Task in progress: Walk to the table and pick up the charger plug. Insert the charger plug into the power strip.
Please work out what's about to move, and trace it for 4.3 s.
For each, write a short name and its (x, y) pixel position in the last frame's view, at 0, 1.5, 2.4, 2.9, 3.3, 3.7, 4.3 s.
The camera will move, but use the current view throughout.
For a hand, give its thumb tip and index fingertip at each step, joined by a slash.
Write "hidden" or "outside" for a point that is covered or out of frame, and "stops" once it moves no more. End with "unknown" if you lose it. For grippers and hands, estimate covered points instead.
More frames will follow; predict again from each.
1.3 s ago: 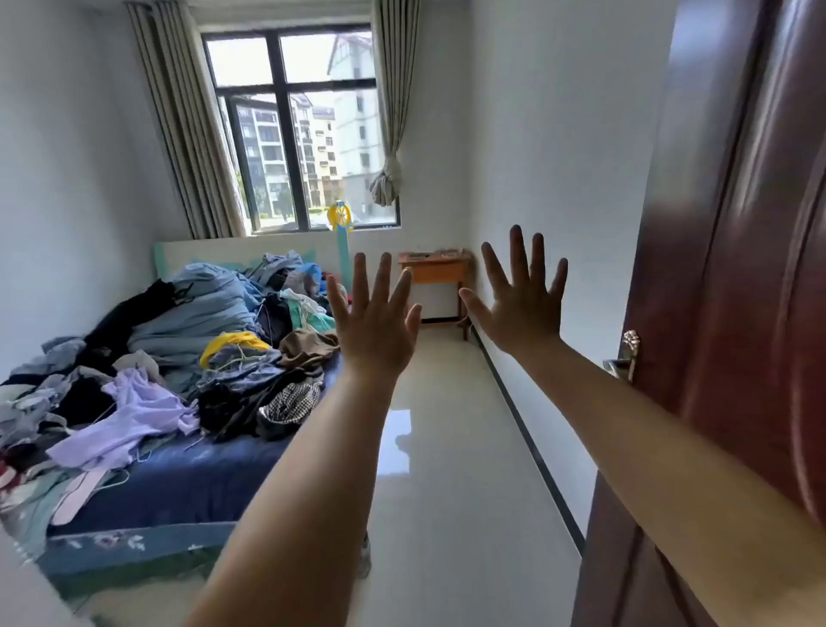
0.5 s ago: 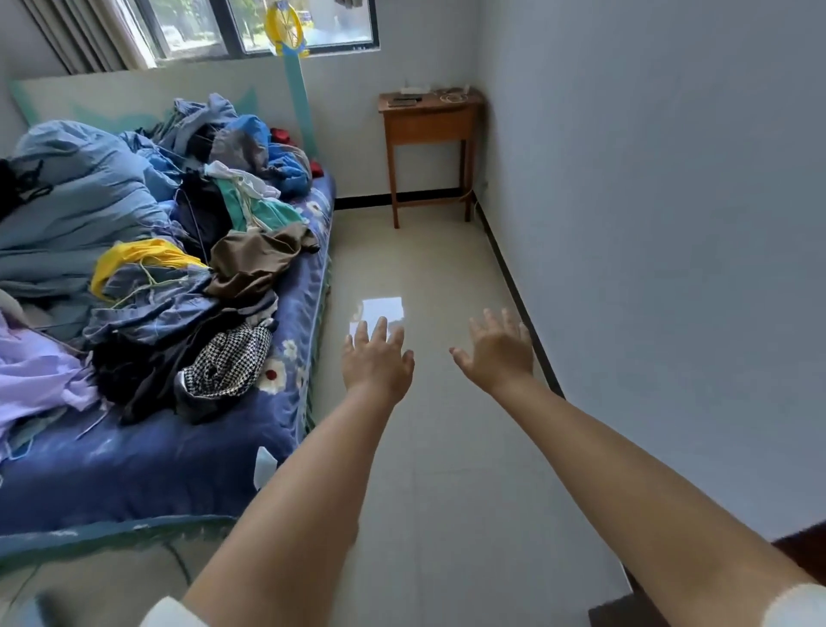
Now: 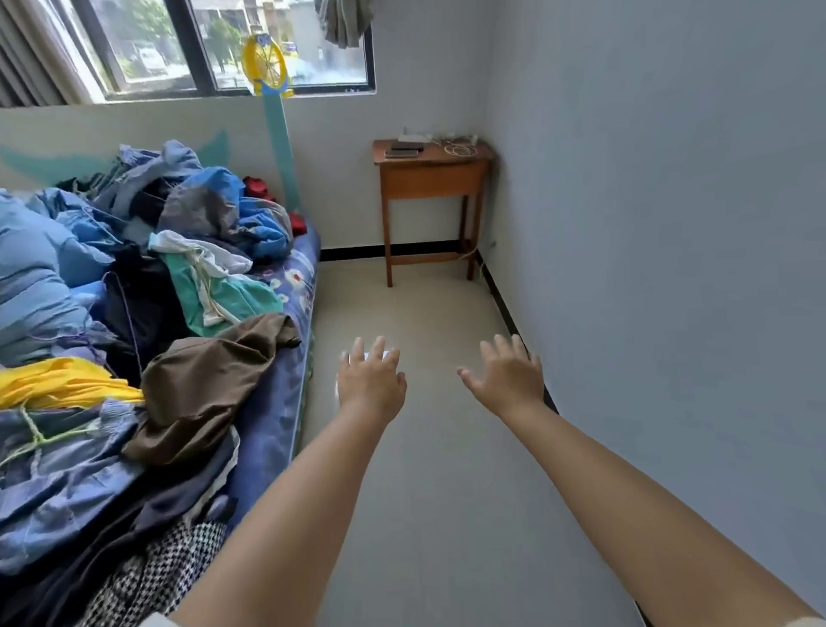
white charger plug: hidden (451, 139) (451, 139) (449, 140) (447, 147) (444, 126) (416, 135)
left hand: (400, 368)/(393, 342) (397, 151)/(395, 151) (407, 149)/(405, 148) (410, 141)/(407, 138) (428, 134)/(427, 132) (423, 136)/(423, 134) (406, 142)/(405, 138)
right hand: (461, 370)/(484, 343) (426, 151)/(433, 148) (429, 143)/(431, 141) (449, 131)/(448, 133) (449, 144)/(445, 141) (444, 125)/(443, 119) (417, 131)/(414, 131)

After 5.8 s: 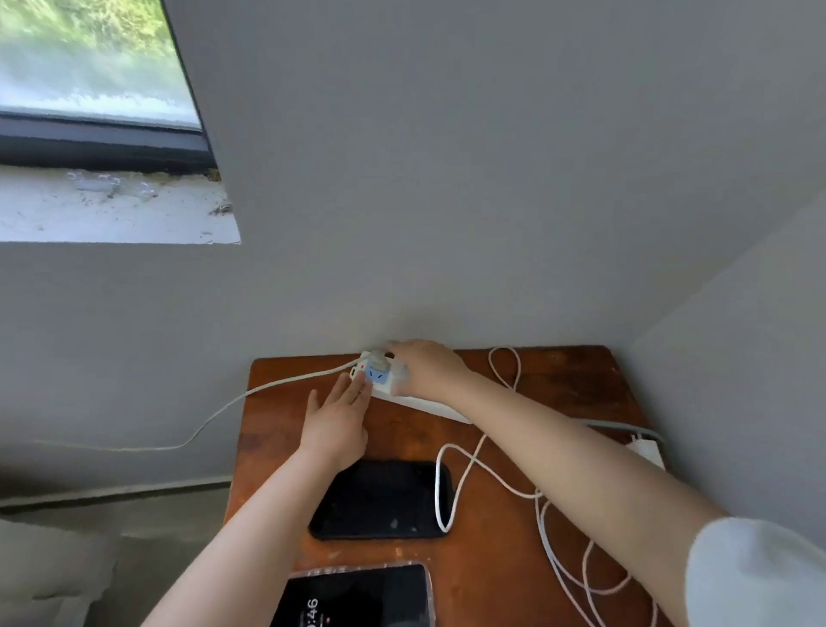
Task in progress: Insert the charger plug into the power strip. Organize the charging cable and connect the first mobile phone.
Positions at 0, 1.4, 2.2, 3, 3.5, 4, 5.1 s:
white charging cable: (587, 569) (600, 567) (612, 566) (624, 570) (611, 577) (684, 584) (677, 588)
white charging cable: (471, 465) (489, 463) (541, 456) (504, 485) (502, 483) (534, 508) (488, 489)
left hand: (360, 416)/(367, 370) (507, 445)/(494, 450) (547, 414)/(549, 416) (498, 435)/(502, 422) (501, 425)/(497, 427) (598, 451)/(593, 468) (509, 496)/(514, 460)
right hand: (396, 384)/(391, 354) (611, 506)/(593, 492) (682, 425)/(664, 423) (638, 473)/(674, 503) (580, 514)/(600, 540) (661, 452)/(657, 434) (676, 564)/(670, 560)

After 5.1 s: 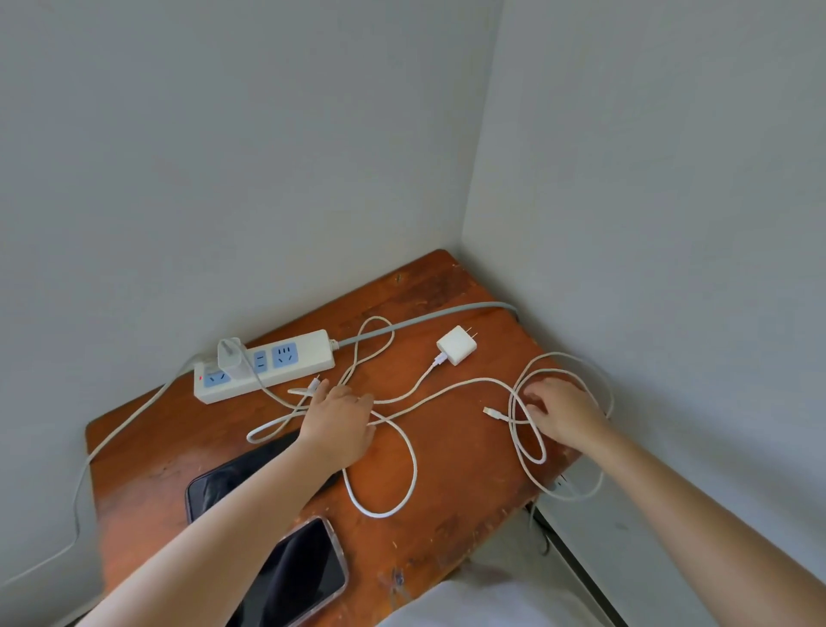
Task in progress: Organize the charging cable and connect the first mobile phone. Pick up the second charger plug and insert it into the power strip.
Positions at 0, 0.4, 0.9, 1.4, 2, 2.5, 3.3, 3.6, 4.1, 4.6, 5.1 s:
white charger plug: (456, 345) (456, 345) (456, 345) (456, 345) (456, 345) (456, 345) (456, 345) (456, 345) (456, 345) (456, 345) (418, 354)
phone in clear case: (287, 578) (287, 578) (265, 590) (265, 625) outside outside outside (204, 619) (192, 606) (187, 599) (183, 591)
black phone: (252, 478) (252, 478) (252, 478) (252, 478) (252, 478) (252, 478) (252, 478) (252, 478) (256, 486) (286, 505) (300, 513)
white charging cable: (536, 414) (523, 430) (495, 460) (494, 469) (492, 483) (486, 503) (492, 510) (409, 492) stops
white charging cable: (368, 420) (368, 408) (334, 410) stops
left hand: (375, 417)/(374, 385) (372, 437)/(385, 417) (309, 620)/(277, 531) outside/(268, 546) outside/(240, 568) outside/(246, 559) outside/(276, 568) outside/(259, 578) outside/(244, 572) outside/(239, 561) (294, 471)/(315, 436)
right hand: (524, 396)/(524, 396) (530, 340)/(515, 345) (330, 510)/(330, 510) (348, 564)/(350, 563) (351, 592)/(353, 605) (316, 615)/(325, 611) outside (352, 561)/(354, 561) (286, 518)/(271, 450) (276, 557)/(320, 487) (442, 372)/(413, 356)

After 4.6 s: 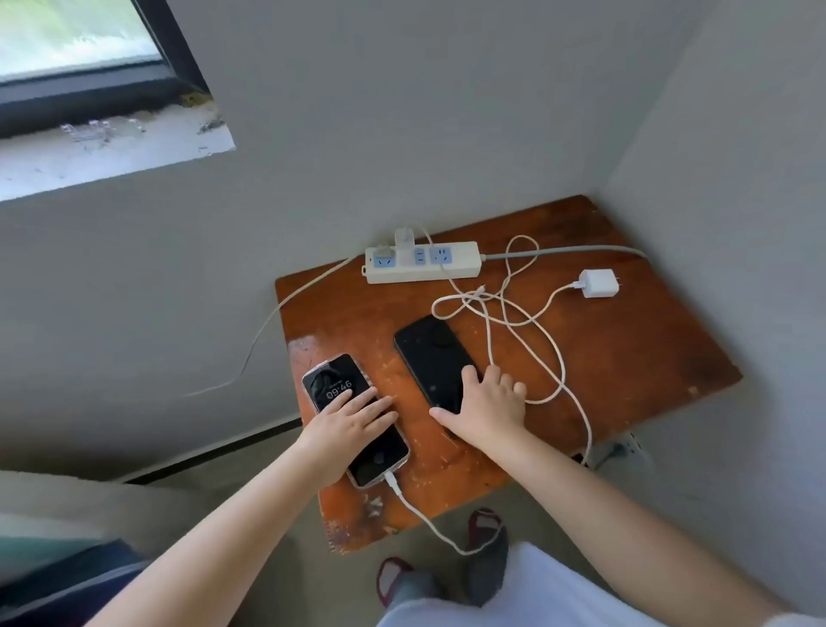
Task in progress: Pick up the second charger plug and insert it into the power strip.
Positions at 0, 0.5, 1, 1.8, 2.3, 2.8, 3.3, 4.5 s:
white charger plug: (599, 283) (567, 278) (532, 273) (504, 267) (467, 248) (452, 248) (447, 237) (439, 240)
white charging cable: (490, 308) (492, 302) (470, 322) stops
left hand: (355, 446)/(401, 402) (458, 341)/(481, 316) (480, 318)/(463, 301) (470, 335)/(420, 288) (473, 342)/(417, 307) (468, 339)/(419, 314) (463, 338)/(417, 315) (467, 338)/(424, 315)
right hand: (431, 406)/(466, 366) (581, 298)/(552, 281) (533, 291)/(506, 279) (503, 274)/(478, 255) (478, 256)/(472, 254) (472, 252)/(460, 246) (448, 247)/(456, 232) (442, 238)/(426, 227)

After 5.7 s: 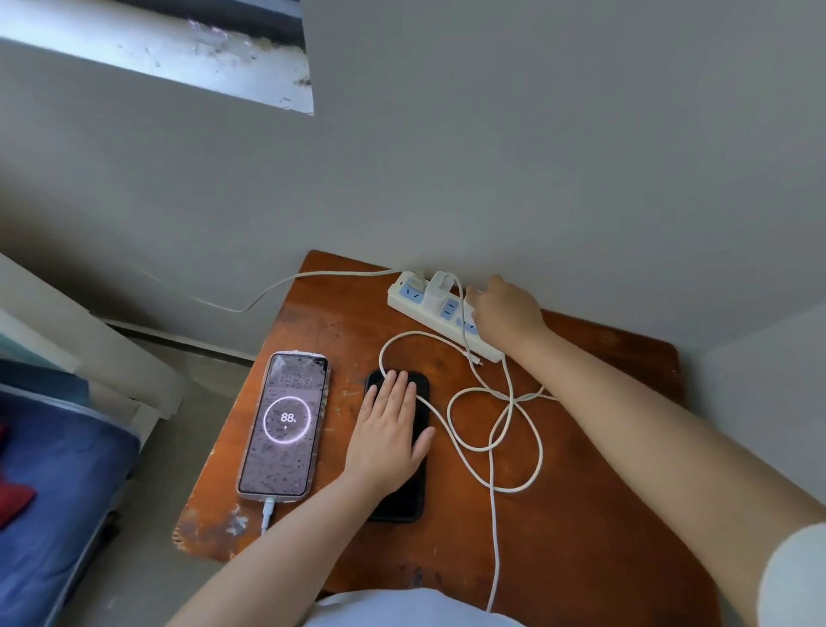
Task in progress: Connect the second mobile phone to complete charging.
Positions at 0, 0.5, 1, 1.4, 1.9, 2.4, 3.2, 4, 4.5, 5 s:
white charging cable: (458, 420) (466, 434) (476, 467) (527, 488) (539, 455) (600, 480) (592, 467) (585, 419) (580, 419) (566, 417)
left hand: (433, 420)/(411, 372) (404, 417)/(394, 365) (390, 408)/(398, 398) (368, 423)/(368, 413) (413, 414)/(402, 407) (378, 499)/(430, 420) (417, 488)/(442, 399) (402, 506)/(387, 407) (405, 516)/(382, 415) (411, 517)/(390, 417)
right hand: (478, 310)/(472, 291) (455, 463)/(451, 422) (460, 480)/(459, 442) (521, 470)/(503, 463) (475, 434)/(466, 421) (477, 473)/(465, 473) (484, 470)/(480, 469) (505, 439)/(503, 444) (481, 431)/(473, 431) (473, 437)/(464, 434)

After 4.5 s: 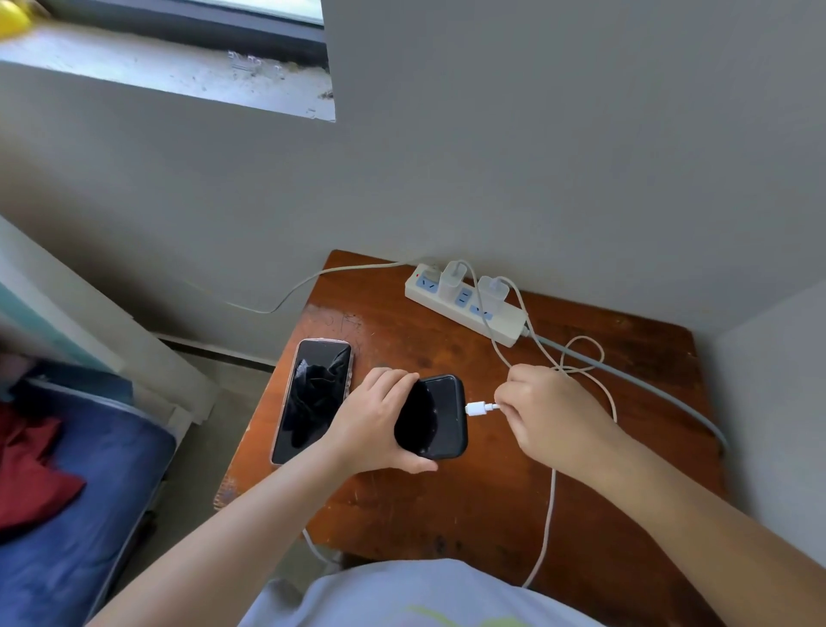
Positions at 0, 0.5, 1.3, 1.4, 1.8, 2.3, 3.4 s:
black phone: (408, 416) (414, 420) (415, 426) (415, 427) (419, 410) (398, 402) (384, 405)
white charging cable: (581, 368) (571, 370) (565, 373) (568, 377) (571, 390) (565, 419) (558, 412)
left hand: (426, 482)/(402, 392) (431, 483)/(410, 393) (445, 476)/(423, 387) (446, 472)/(428, 381) (426, 450)/(456, 371) (369, 424)/(438, 402) (414, 451)/(418, 409)
right hand: (493, 394)/(487, 397) (486, 400)/(478, 400) (498, 447)/(492, 434) (496, 443)/(491, 432) (474, 450)/(474, 446) (486, 483)/(486, 464) (474, 481)/(470, 438)

